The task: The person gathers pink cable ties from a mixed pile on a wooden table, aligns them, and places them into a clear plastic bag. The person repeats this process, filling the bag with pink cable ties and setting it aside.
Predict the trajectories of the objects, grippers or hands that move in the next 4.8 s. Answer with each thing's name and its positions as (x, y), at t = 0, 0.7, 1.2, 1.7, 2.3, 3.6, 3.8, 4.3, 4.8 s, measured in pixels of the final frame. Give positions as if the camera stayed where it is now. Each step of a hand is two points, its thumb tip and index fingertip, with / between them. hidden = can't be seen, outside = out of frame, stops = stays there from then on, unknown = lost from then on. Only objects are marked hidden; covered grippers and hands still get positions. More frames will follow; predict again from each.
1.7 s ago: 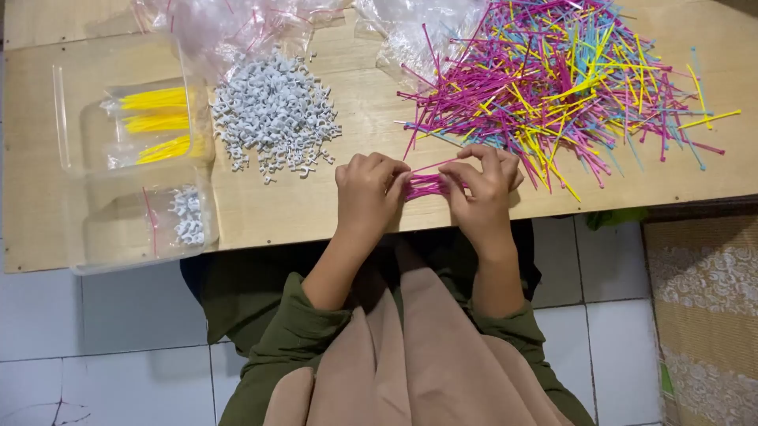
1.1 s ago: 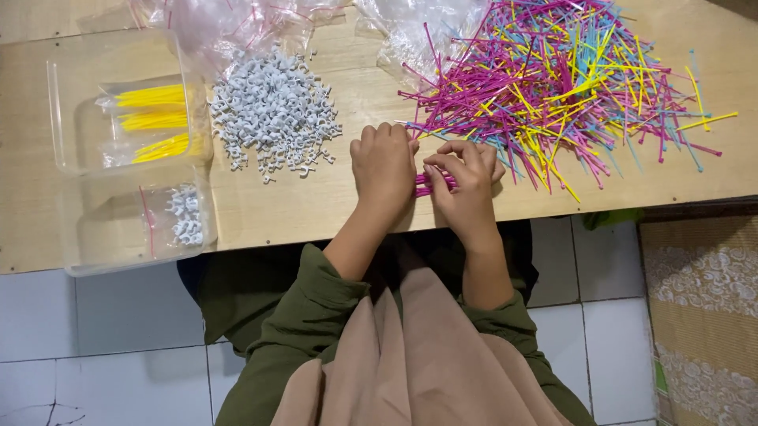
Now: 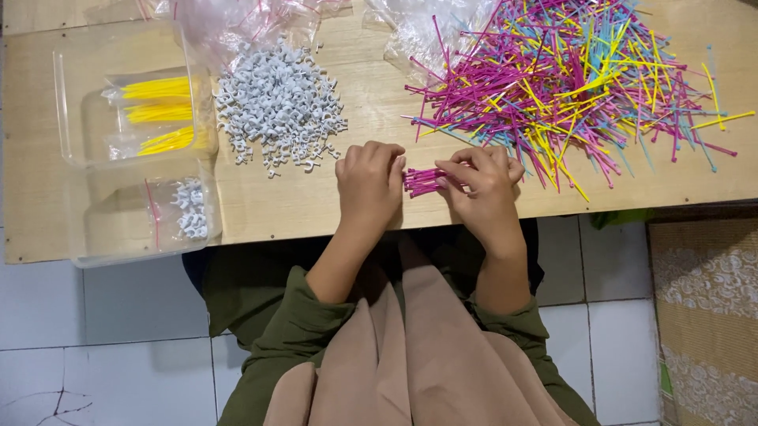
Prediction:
left hand: (403, 161)/(401, 154) (428, 143)/(422, 119) (421, 133)/(419, 110) (437, 145)/(432, 118) (424, 171)/(419, 141) (407, 179)/(399, 179) (407, 177)/(400, 169) (402, 143)/(396, 142) (410, 178)/(404, 175)
right hand: (434, 179)/(433, 166) (431, 121)/(444, 121) (483, 133)/(485, 134) (475, 161)/(471, 157) (489, 175)/(486, 174) (439, 175)/(443, 172) (442, 163)/(443, 157) (434, 137)/(427, 118) (455, 164)/(448, 159)

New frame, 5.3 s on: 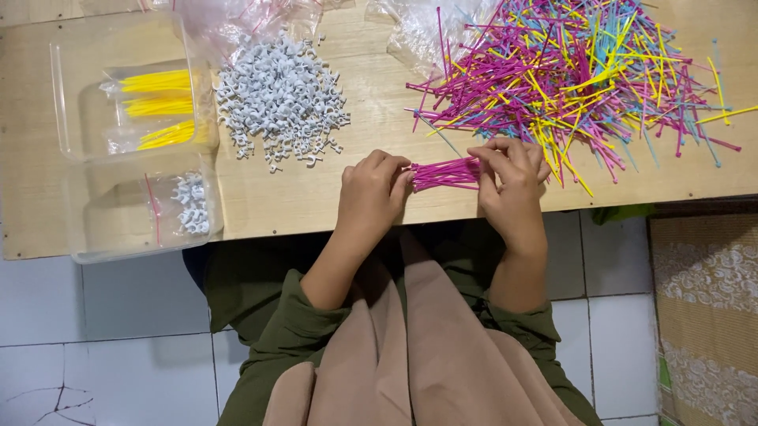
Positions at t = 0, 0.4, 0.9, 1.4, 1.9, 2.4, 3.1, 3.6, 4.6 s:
left hand: (413, 175)/(408, 166) (395, 155)/(395, 150) (420, 133)/(420, 123) (427, 111)/(428, 106) (407, 135)/(407, 131) (412, 162)/(409, 159) (442, 106)/(435, 104) (438, 107)/(431, 106) (418, 153)/(415, 147)
right hand: (481, 167)/(468, 154) (477, 161)/(471, 152) (468, 143)/(460, 131) (470, 127)/(444, 100) (466, 124)/(467, 93) (450, 153)/(451, 149) (462, 119)/(451, 103) (459, 121)/(452, 104) (451, 142)/(457, 136)

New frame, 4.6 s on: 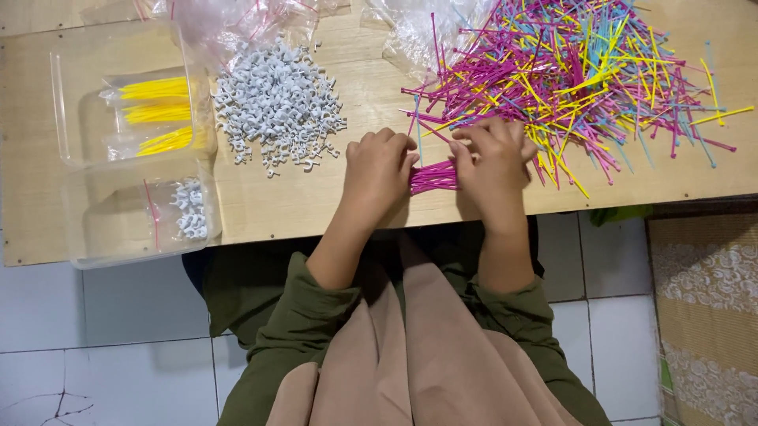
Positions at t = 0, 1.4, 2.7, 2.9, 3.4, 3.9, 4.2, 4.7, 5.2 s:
left hand: (416, 158)/(413, 152) (419, 178)/(419, 172) (409, 129)/(402, 103) (412, 124)/(407, 111) (404, 133)/(393, 139) (385, 152)/(372, 157) (418, 156)/(406, 156) (403, 151)/(395, 150) (414, 123)/(408, 109)
right hand: (448, 147)/(454, 141) (454, 172)/(458, 167) (446, 132)/(453, 132) (471, 120)/(479, 116) (436, 128)/(433, 123) (412, 145)/(412, 138) (414, 138)/(413, 123) (453, 160)/(448, 156) (439, 108)/(432, 104)

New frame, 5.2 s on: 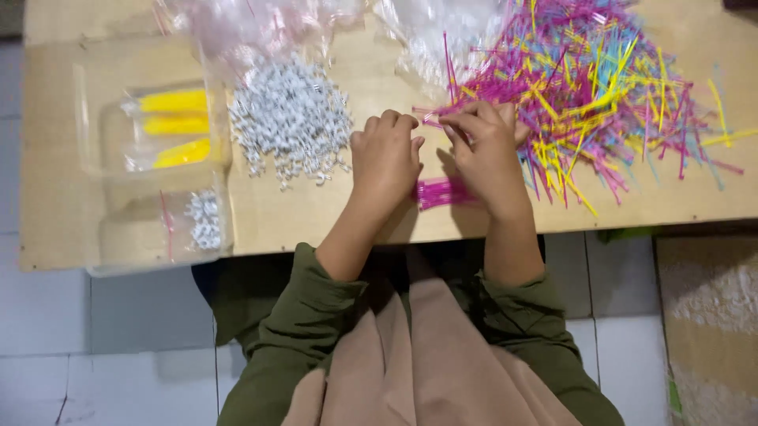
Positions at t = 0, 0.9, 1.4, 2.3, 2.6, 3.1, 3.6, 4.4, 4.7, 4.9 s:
small clear plastic bag: hidden (446, 33) (444, 38) (453, 192) (446, 201) (401, 180) (402, 173) (405, 185) (408, 196) (406, 181)
left hand: (419, 141)/(414, 128) (417, 103)/(414, 82) (412, 88)/(393, 60) (389, 190)/(391, 179) (403, 206)/(364, 178) (448, 262)/(423, 222) (427, 246)/(408, 211) (406, 233)/(409, 212) (387, 222)/(388, 210) (377, 211)/(363, 208)
right hand: (444, 127)/(437, 124) (433, 100)/(438, 99) (455, 90)/(447, 88) (500, 211)/(523, 165) (489, 186)/(500, 180) (434, 204)/(434, 208) (421, 218)/(430, 218) (416, 211)/(419, 218) (407, 218)/(410, 223) (422, 209)/(426, 213)

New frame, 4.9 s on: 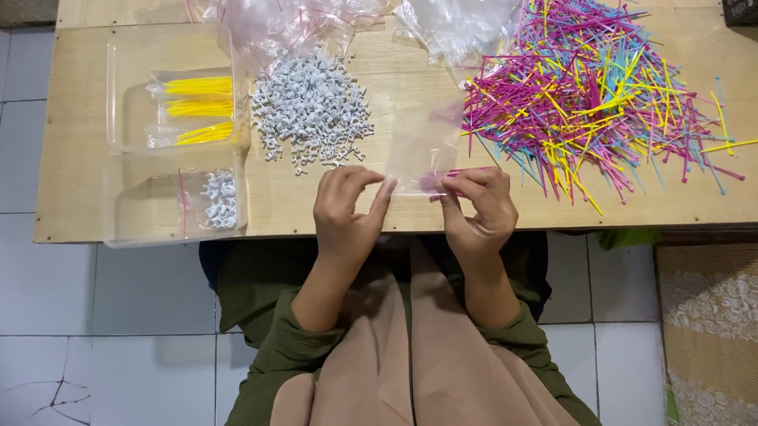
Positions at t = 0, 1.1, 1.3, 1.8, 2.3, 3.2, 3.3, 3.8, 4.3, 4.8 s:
small clear plastic bag: (423, 151) (410, 153) (403, 148) (405, 161) (403, 173) (409, 180) (406, 175) (399, 176) (407, 198) (419, 191)
left hand: (392, 180)/(381, 175) (392, 184)/(385, 193) (378, 174)/(374, 189) (365, 203)/(344, 140) (363, 163)/(363, 160) (399, 182)/(388, 168) (399, 184)/(387, 169) (364, 170)/(380, 170) (375, 193)/(387, 183) (374, 183)/(393, 176)
right hand: (436, 180)/(441, 182) (427, 189)/(449, 172) (434, 163)/(455, 165) (448, 175)/(455, 191) (446, 178)/(448, 166) (450, 175)/(458, 176) (440, 177)/(451, 179) (429, 197)/(419, 190) (454, 253)/(411, 214) (524, 186)/(420, 183)

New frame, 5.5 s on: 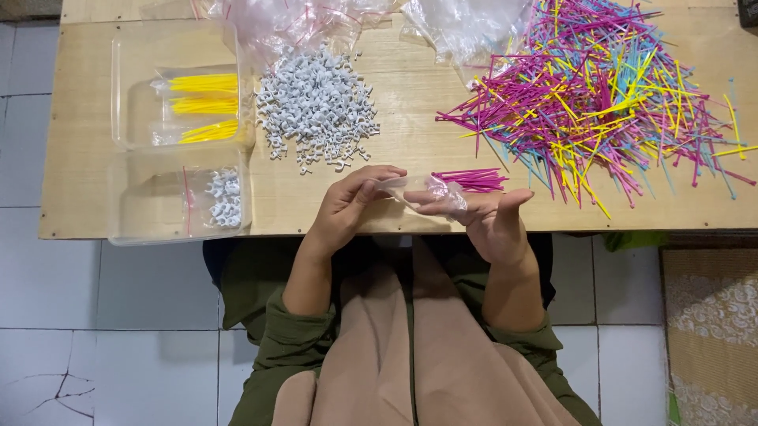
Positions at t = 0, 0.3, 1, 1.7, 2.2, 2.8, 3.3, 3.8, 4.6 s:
bundle of pink cable ties: (468, 181) (468, 181) (468, 181) (465, 176) (464, 176) (465, 174) (450, 173) (450, 173) (465, 174)
small clear plastic bag: (422, 193) (418, 195) (374, 158) (369, 161) (366, 156) (367, 156) (384, 168) (395, 171) (371, 155)
left hand: (370, 180)/(395, 176) (371, 181)/(396, 179) (325, 158)/(346, 150) (317, 161)/(335, 158) (314, 159)/(329, 154) (318, 158)/(332, 155) (336, 161)/(353, 159) (348, 161)/(366, 159) (315, 160)/(332, 157)
right hand: (530, 193)/(418, 209) (534, 205)/(421, 209) (517, 171)/(500, 162) (500, 174)/(500, 173) (491, 182)/(493, 179) (507, 180)/(507, 178) (482, 174)/(481, 175) (431, 197)/(429, 186) (485, 190)/(491, 174)

